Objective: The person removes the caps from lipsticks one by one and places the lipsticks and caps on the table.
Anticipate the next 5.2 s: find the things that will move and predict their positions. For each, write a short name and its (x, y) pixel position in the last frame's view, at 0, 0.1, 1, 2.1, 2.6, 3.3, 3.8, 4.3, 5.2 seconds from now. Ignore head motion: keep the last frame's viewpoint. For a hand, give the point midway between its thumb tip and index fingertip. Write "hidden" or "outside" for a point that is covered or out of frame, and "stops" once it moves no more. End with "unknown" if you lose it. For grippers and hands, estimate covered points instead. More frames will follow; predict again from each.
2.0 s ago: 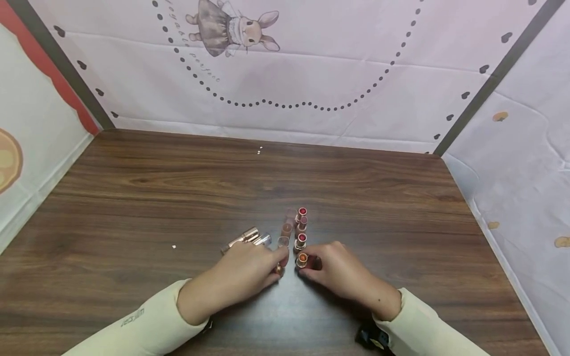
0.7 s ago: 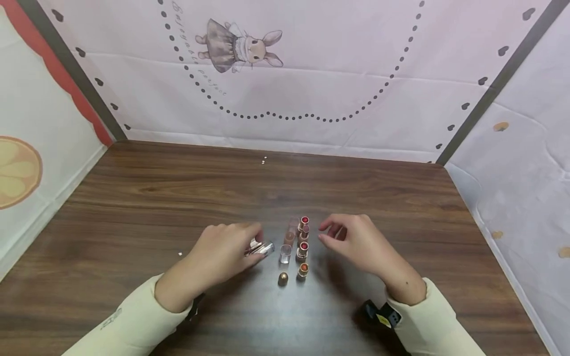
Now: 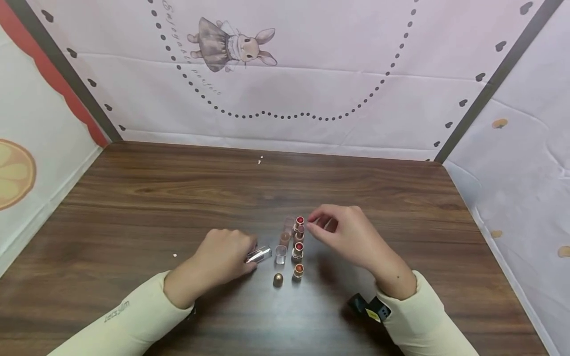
red lipstick in a metallic tube: (255, 256) (255, 256) (253, 249) (295, 228) (297, 224) (306, 209) (310, 209) (302, 210) (305, 212)
clear pinkish lipstick cap: (265, 252) (264, 252) (265, 243) (300, 217) (288, 206) (262, 199) (274, 205) (283, 206) (290, 210)
left hand: (240, 260) (240, 259) (240, 255) (287, 224) (283, 215) (262, 196) (270, 206) (274, 207) (279, 210)
right hand: (296, 225) (295, 226) (290, 233) (279, 234) (284, 228) (293, 217) stops

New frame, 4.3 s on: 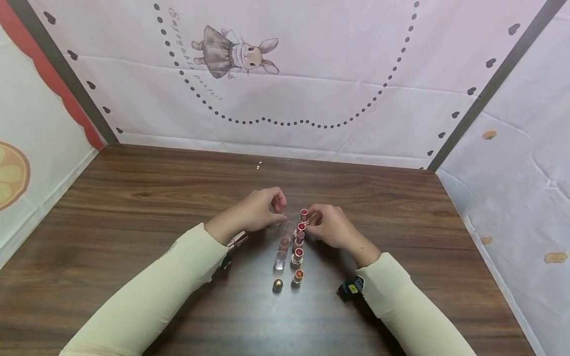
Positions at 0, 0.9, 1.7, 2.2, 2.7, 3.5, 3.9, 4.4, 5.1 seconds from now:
slim rose-gold lipstick: (239, 238) (239, 238) (239, 238) (240, 240) (236, 241) (277, 275) (283, 280) (290, 278) (313, 235)
slim translucent lipstick cap: hidden hidden hidden hidden hidden (255, 279) (260, 282) (264, 278) (255, 234)
left hand: (274, 212) (279, 215) (270, 214) (229, 236) (220, 249) (257, 281) (267, 286) (270, 285) (259, 234)
right hand: (293, 223) (295, 222) (290, 221) (297, 220) (311, 220) (272, 269) (271, 280) (280, 281) (306, 240)

